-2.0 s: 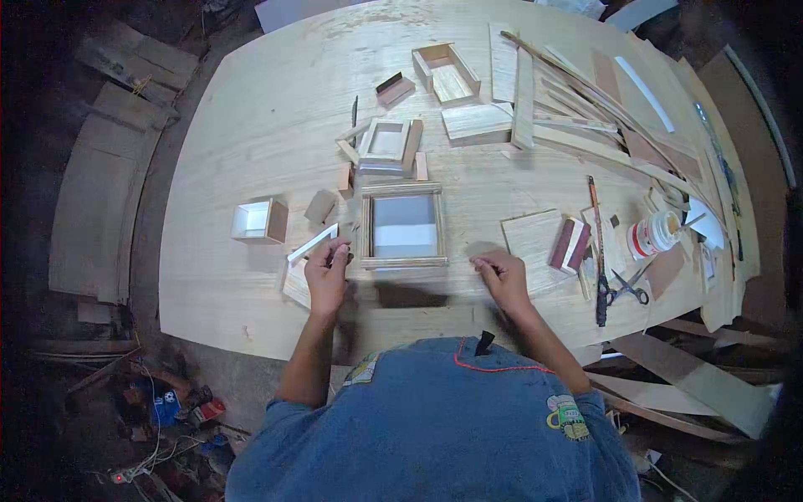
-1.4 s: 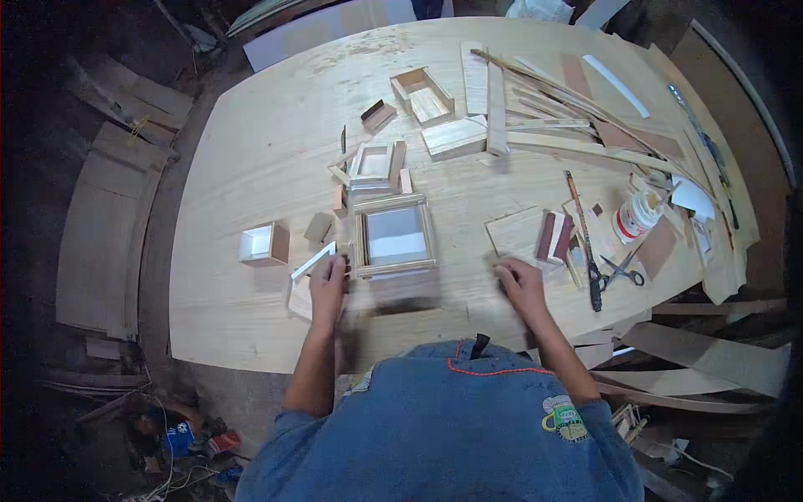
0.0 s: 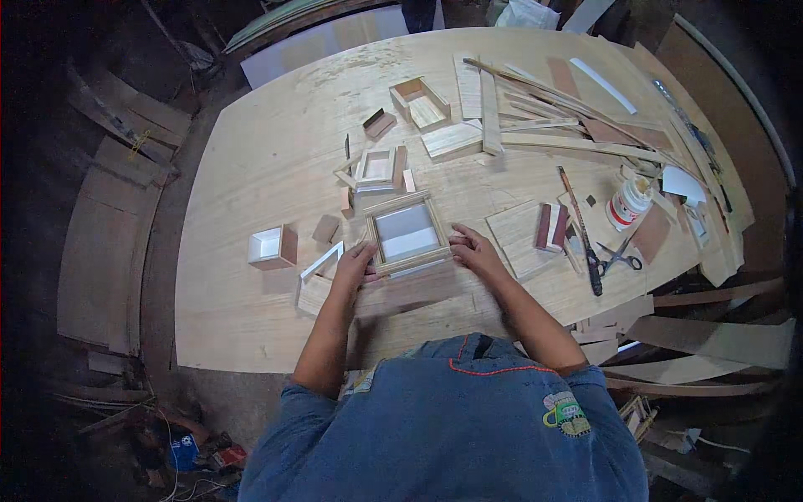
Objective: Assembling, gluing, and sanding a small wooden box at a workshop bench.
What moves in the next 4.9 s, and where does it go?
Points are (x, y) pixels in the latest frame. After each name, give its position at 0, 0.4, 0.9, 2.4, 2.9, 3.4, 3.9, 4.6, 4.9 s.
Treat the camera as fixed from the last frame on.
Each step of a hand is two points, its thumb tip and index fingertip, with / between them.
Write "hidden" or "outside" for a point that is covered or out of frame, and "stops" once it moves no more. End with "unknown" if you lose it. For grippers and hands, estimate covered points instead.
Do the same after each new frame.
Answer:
slatted wooden box with white base: (408, 233) (407, 234) (411, 235) (441, 256) (437, 257) (435, 254) (430, 230) (429, 234) (424, 238)
left hand: (372, 244)/(377, 248) (372, 244)/(378, 247) (372, 237)/(379, 240) (412, 291)/(402, 243) (413, 290)/(406, 249) (413, 291)/(406, 250) (404, 241)/(403, 234) (401, 242)/(408, 248) (400, 254)/(409, 255)
right hand: (452, 247)/(452, 226) (452, 250)/(452, 224) (447, 224)/(447, 218) (476, 278)/(473, 233) (477, 279)/(471, 233) (467, 242)/(460, 225) (486, 208)/(467, 208) (466, 237)/(471, 217) (492, 234)/(494, 224)

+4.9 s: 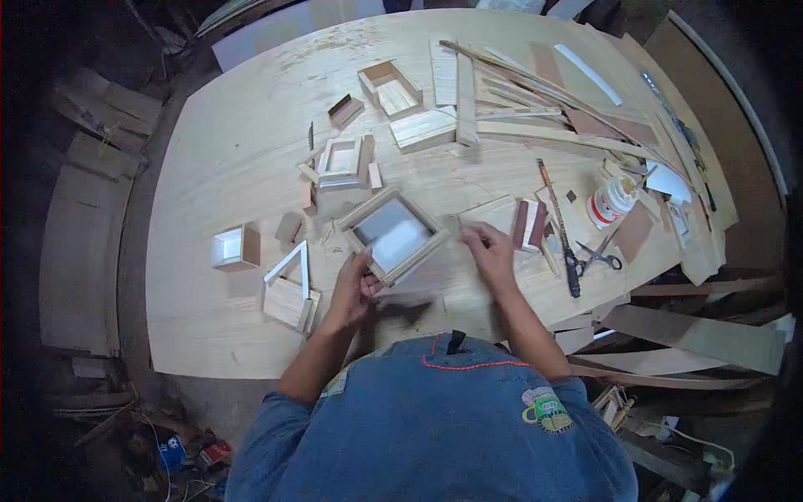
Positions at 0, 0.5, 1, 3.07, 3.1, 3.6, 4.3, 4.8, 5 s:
slatted wooden box with white base: (391, 236) (394, 245) (392, 245) (390, 243) (390, 243) (392, 246) (393, 254) (411, 243) (409, 244)
maroon sanding block: (529, 225) (531, 219) (451, 259) (442, 244) (433, 254) (393, 220) (361, 218) (464, 215) (469, 253)
left hand: (367, 253)/(377, 253) (373, 287)/(374, 294) (405, 295)/(400, 279) (409, 296)/(406, 291) (408, 296)/(407, 291) (360, 268)/(346, 250) (360, 258)/(354, 248) (363, 238)/(358, 231) (375, 231)/(371, 228)
right hand: (465, 232)/(467, 220) (511, 231)/(531, 199) (459, 281)/(447, 245) (448, 272)/(425, 245) (448, 272)/(425, 245) (404, 242)/(396, 205) (382, 232)/(363, 208) (473, 219)/(474, 196) (491, 250)/(478, 237)

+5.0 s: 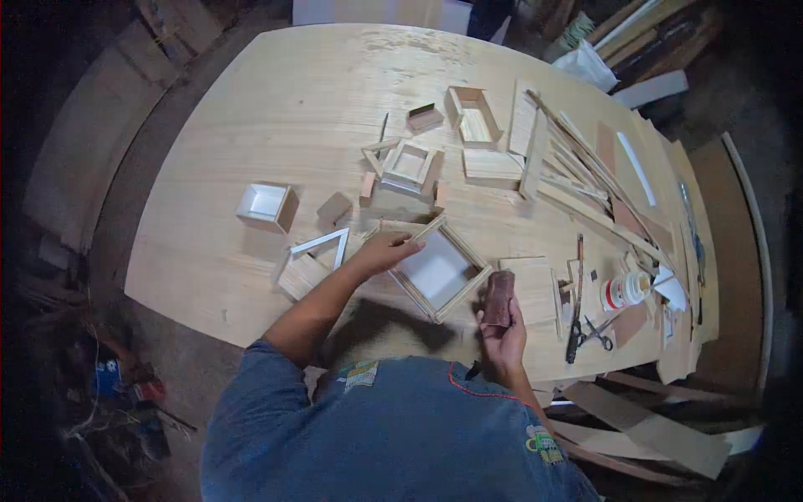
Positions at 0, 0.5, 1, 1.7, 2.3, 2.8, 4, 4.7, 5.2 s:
slatted wooden box with white base: (438, 267) (446, 280) (462, 282) (465, 281) (468, 274) (482, 259) (527, 259) (489, 227) (480, 206)
maroon sanding block: (499, 297) (497, 297) (502, 298) (508, 297) (521, 288) (533, 281) hidden (548, 275) (526, 295)
left hand: (419, 246)/(409, 240) (413, 240)/(418, 251) (435, 254)/(443, 249) (434, 251)/(456, 266) (425, 242)/(455, 258) (440, 240)/(472, 246) (481, 290)/(485, 232) (425, 253)/(472, 218) (400, 216)/(462, 181)
right hand: (517, 300)/(507, 285) (510, 302)/(497, 291) (514, 301)/(502, 292) (515, 300)/(506, 290) (532, 291)/(520, 281) (543, 290)/(538, 263) (548, 282)/(537, 258) (528, 302)/(554, 271) (508, 312)/(539, 301)

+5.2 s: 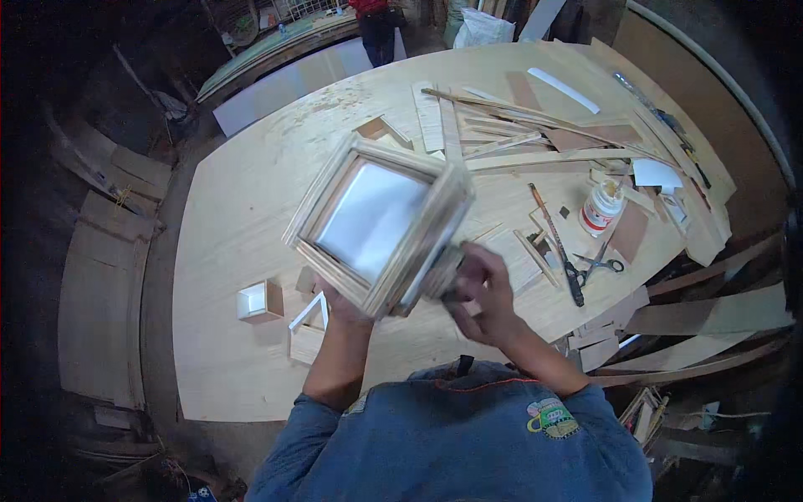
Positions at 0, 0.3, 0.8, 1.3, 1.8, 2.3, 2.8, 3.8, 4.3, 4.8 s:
slatted wooden box with white base: (378, 223) (384, 225) (381, 218) (384, 217) (434, 246) (428, 256) (430, 264) (439, 275) (438, 292) (437, 280)
maroon sanding block: (449, 274) (456, 274) (432, 285) (486, 240) (488, 249) (483, 255) (479, 259) (476, 244) (457, 247) (453, 232)
left hand: (308, 267)/(362, 211) (317, 278)/(363, 209) (312, 261)/(353, 207) (317, 264)/(363, 213) (381, 252)/(410, 242) (398, 264)/(405, 253) (398, 269)/(406, 257) (366, 258)/(416, 273) (414, 283)/(418, 263) (426, 294)/(405, 246)
right hand: (451, 295)/(454, 274) (449, 290)/(450, 267) (436, 306)/(430, 286) (472, 264)/(490, 226) (494, 250)/(478, 236) (487, 253)/(481, 237) (480, 257)/(474, 243) (474, 249)/(465, 234) (461, 256)/(448, 239) (460, 249)/(446, 217)

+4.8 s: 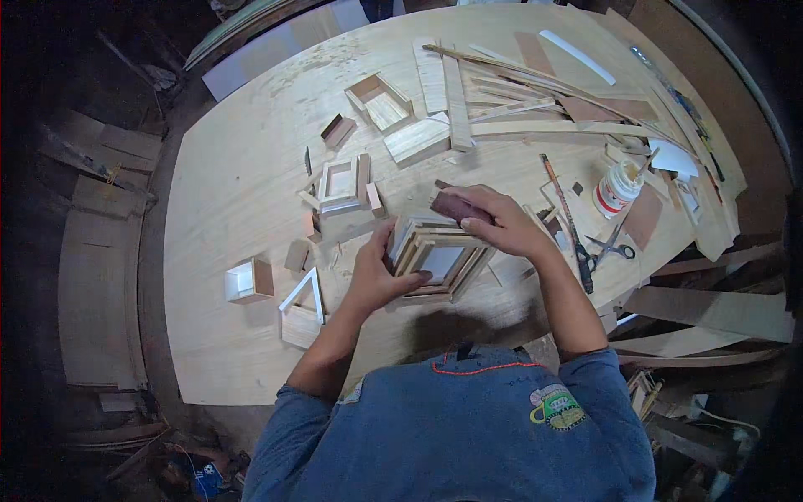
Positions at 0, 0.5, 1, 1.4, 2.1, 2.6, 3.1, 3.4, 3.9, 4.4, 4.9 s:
slatted wooden box with white base: (439, 260) (435, 261) (454, 270) (447, 277) (448, 272) (448, 276) (452, 273) (449, 269) (447, 262) (438, 260) (433, 261)
maroon sanding block: (459, 207) (448, 228) (479, 220) (468, 235) (475, 232) (467, 239) (471, 232) (475, 234) (481, 224) (476, 246) (472, 247)
left hand: (427, 276)/(404, 221) (444, 278)/(414, 217) (455, 294)/(434, 244) (457, 298)/(434, 247) (457, 294)/(435, 245) (458, 297)/(436, 247) (459, 296)/(437, 245) (451, 289)/(430, 241) (450, 280)/(422, 236) (444, 275)/(415, 231) (441, 271)/(412, 227)
right hand: (466, 227)/(451, 190) (457, 245)/(449, 203) (476, 240)/(469, 209) (474, 248)/(462, 222) (480, 246)/(472, 214) (476, 254)/(463, 226) (478, 247)/(469, 214) (481, 250)/(470, 219) (482, 244)/(475, 210) (479, 266)/(476, 224) (474, 266)/(474, 222)

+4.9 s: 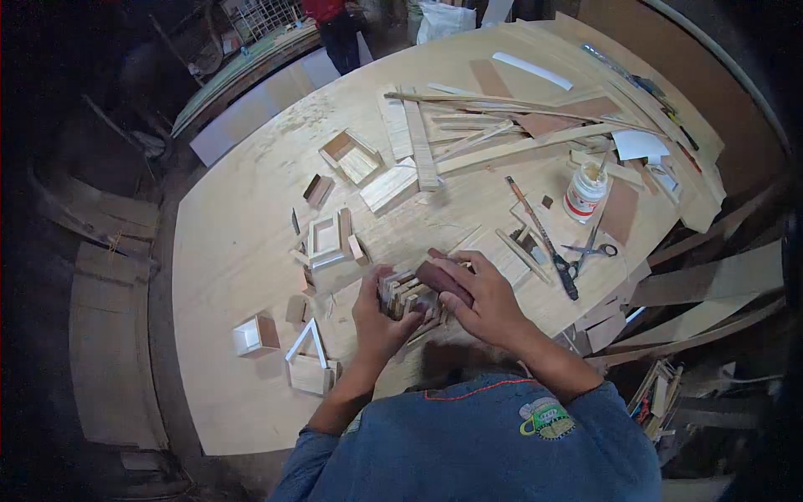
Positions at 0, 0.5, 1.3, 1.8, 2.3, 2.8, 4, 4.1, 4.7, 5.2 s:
slatted wooden box with white base: (412, 299) (406, 302) (422, 288) (409, 259) (421, 278) (425, 271) (392, 251) (368, 257) (262, 252) (262, 260)
maroon sanding block: (443, 280) (440, 270) (456, 266) (495, 324) (482, 333) (447, 331) (474, 317) (471, 326) (465, 330) (467, 332)
left hand: (420, 306)/(388, 271) (405, 290)/(375, 264) (418, 285)/(392, 245) (383, 242)/(366, 219) (381, 263)/(385, 258) (376, 265)/(400, 261) (325, 259)/(358, 241) (310, 267)/(334, 252) (235, 263)/(241, 263) (232, 273)/(241, 267)
right hand: (448, 296)/(440, 257) (441, 285)/(447, 244) (450, 281)/(465, 246) (486, 334)/(501, 313) (480, 345)/(491, 319) (449, 341)/(454, 314) (469, 337)/(468, 315) (475, 341)/(474, 315) (472, 346)/(475, 318) (473, 348)/(476, 320)

